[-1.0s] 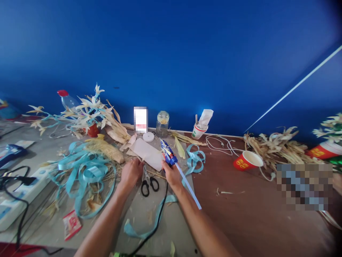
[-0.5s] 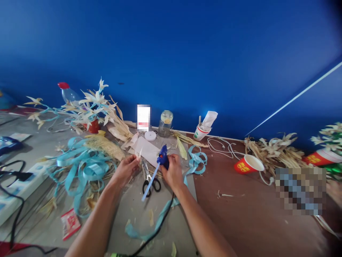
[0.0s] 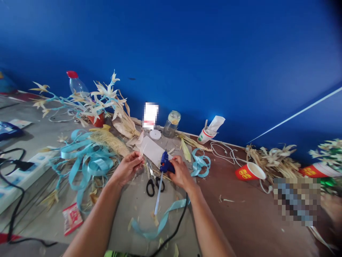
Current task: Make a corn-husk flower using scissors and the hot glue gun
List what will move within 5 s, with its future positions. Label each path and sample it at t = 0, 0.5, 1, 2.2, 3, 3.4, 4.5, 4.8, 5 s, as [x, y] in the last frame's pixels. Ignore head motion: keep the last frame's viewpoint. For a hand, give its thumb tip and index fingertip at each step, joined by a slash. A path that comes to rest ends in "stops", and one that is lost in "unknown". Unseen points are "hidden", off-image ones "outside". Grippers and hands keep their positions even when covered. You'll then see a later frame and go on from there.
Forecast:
blue hot glue gun: [165, 163] [160, 161] [162, 174] stops
small corn-husk flower: [142, 152] [143, 154] [139, 152] [138, 151] [141, 154] [145, 162] [148, 166] stops
left hand: [143, 157]/[141, 158] [143, 159]/[141, 158] [140, 158]/[138, 157] [138, 157]/[137, 156] [142, 161]/[140, 158] [147, 167]/[147, 161] [150, 170]/[147, 167] [149, 169]/[148, 165] [150, 171]/[150, 165]
right hand: [168, 171]/[168, 162] [161, 165]/[158, 165] [148, 169]/[151, 165] [148, 165]/[148, 165] [154, 159]/[155, 161] [151, 163]/[153, 166] stops

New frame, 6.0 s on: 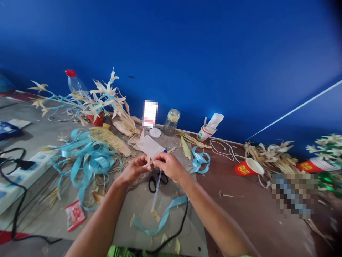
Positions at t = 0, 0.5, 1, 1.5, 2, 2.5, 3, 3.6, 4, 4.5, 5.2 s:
blue hot glue gun: [164, 161] [164, 161] [164, 161] [164, 161] [164, 161] [164, 161] [164, 161] [164, 161] [169, 163] [171, 160] [174, 162]
small corn-husk flower: [149, 163] [150, 158] [151, 160] [151, 160] [151, 161] [151, 161] [149, 162] [150, 162] [152, 162] [148, 160] [143, 156]
left hand: [151, 168]/[150, 165] [151, 166]/[150, 156] [152, 167]/[150, 164] [152, 166]/[151, 164] [151, 167]/[150, 165] [151, 167]/[150, 165] [151, 166]/[150, 164] [152, 167]/[149, 166] [152, 167]/[148, 166] [150, 164]/[146, 163] [145, 161]/[142, 160]
right hand: [153, 163]/[153, 164] [154, 160]/[154, 163] [154, 163]/[154, 165] [156, 163]/[154, 163] [154, 164]/[154, 164] [153, 162]/[154, 165] [154, 160]/[155, 165] [162, 162]/[160, 164] [171, 174]/[172, 164] [176, 167]/[172, 158] [170, 171]/[168, 167]

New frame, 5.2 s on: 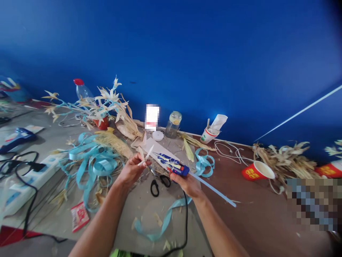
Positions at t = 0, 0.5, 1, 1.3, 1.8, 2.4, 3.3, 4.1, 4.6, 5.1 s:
blue hot glue gun: [172, 165] [176, 169] [178, 168] [176, 170] [177, 168] [174, 170] [174, 170] [179, 163] [174, 166] [179, 167]
small corn-husk flower: [144, 158] [147, 159] [148, 160] [148, 160] [148, 161] [148, 159] [147, 159] [148, 163] [148, 160] [153, 162]
left hand: [147, 164]/[144, 163] [150, 164]/[147, 162] [151, 164]/[148, 163] [150, 164]/[147, 163] [151, 164]/[148, 163] [151, 164]/[147, 162] [151, 164]/[147, 163] [149, 168]/[147, 165] [148, 165]/[147, 162] [155, 167]/[154, 163]
right hand: [171, 174]/[169, 170] [168, 183]/[169, 178] [168, 184]/[167, 178] [166, 185]/[167, 180] [167, 183]/[169, 179] [165, 184]/[167, 180] [165, 183]/[168, 181] [172, 169]/[178, 168] [177, 170]/[182, 160] [156, 167]/[155, 167]

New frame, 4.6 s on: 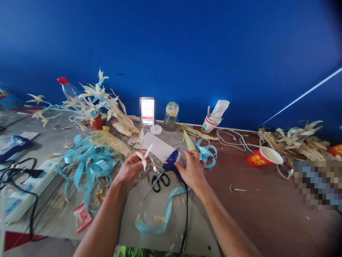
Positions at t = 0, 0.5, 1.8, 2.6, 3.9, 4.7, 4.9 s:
small corn-husk flower: [144, 158] [150, 159] [153, 156] [143, 151] [148, 152] [144, 156] [139, 153]
left hand: [145, 162]/[144, 159] [152, 164]/[151, 160] [149, 157]/[151, 152] [143, 155]/[144, 157] [147, 158]/[151, 154] [142, 156]/[143, 156] [141, 155]/[138, 155]
right hand: [177, 164]/[182, 153] [154, 163]/[152, 164] [158, 157]/[157, 158] [157, 159]/[157, 160] [153, 156]/[149, 159] [153, 164]/[151, 154] [169, 150]/[169, 146]

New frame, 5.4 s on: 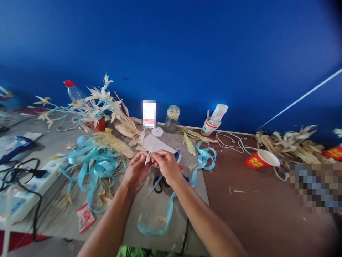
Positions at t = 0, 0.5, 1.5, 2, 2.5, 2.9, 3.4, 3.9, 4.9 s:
small corn-husk flower: [148, 157] [153, 160] [150, 158] [140, 152] [140, 152] [136, 149] [146, 157] [118, 148] [129, 147]
flat piece of corn husk: hidden hidden hidden hidden hidden hidden [140, 147] [142, 147] [151, 142]
left hand: [146, 156]/[148, 157] [152, 162]/[152, 157] [152, 161]/[153, 157] [144, 157]/[143, 154] [143, 156]/[141, 154] [140, 155]/[138, 153] [149, 162]/[150, 161] [125, 152]/[124, 151] [134, 151]/[133, 150]
right hand: [153, 153]/[150, 160] [156, 152]/[156, 162] [158, 151]/[160, 161] [176, 143]/[175, 140] [169, 152]/[166, 151] [161, 151]/[161, 149] [140, 141]/[149, 134] [145, 145]/[146, 143] [158, 139]/[159, 139]

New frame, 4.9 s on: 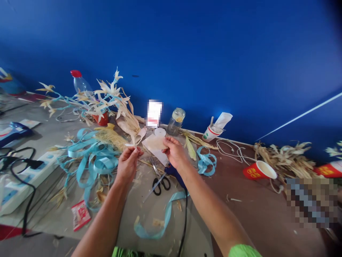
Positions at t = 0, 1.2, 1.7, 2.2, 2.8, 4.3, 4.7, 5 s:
small corn-husk flower: [135, 145] [148, 153] [149, 156] [151, 171] stops
flat piece of corn husk: [156, 143] [173, 150] [173, 150] [171, 151] [171, 152] [160, 156] [149, 151] [147, 150]
left hand: [138, 150]/[137, 149] [148, 156]/[150, 155] [149, 157]/[148, 150] [144, 154]/[145, 147] [147, 152]/[143, 145] [157, 159]/[155, 159] [151, 155]/[151, 151] [148, 154]/[147, 153]
right hand: [163, 140]/[164, 140] [177, 156]/[179, 154] [177, 156]/[179, 154] [176, 156]/[177, 154] [175, 157]/[176, 154] [162, 163]/[163, 167] [166, 160]/[165, 166] [156, 178]/[157, 177]

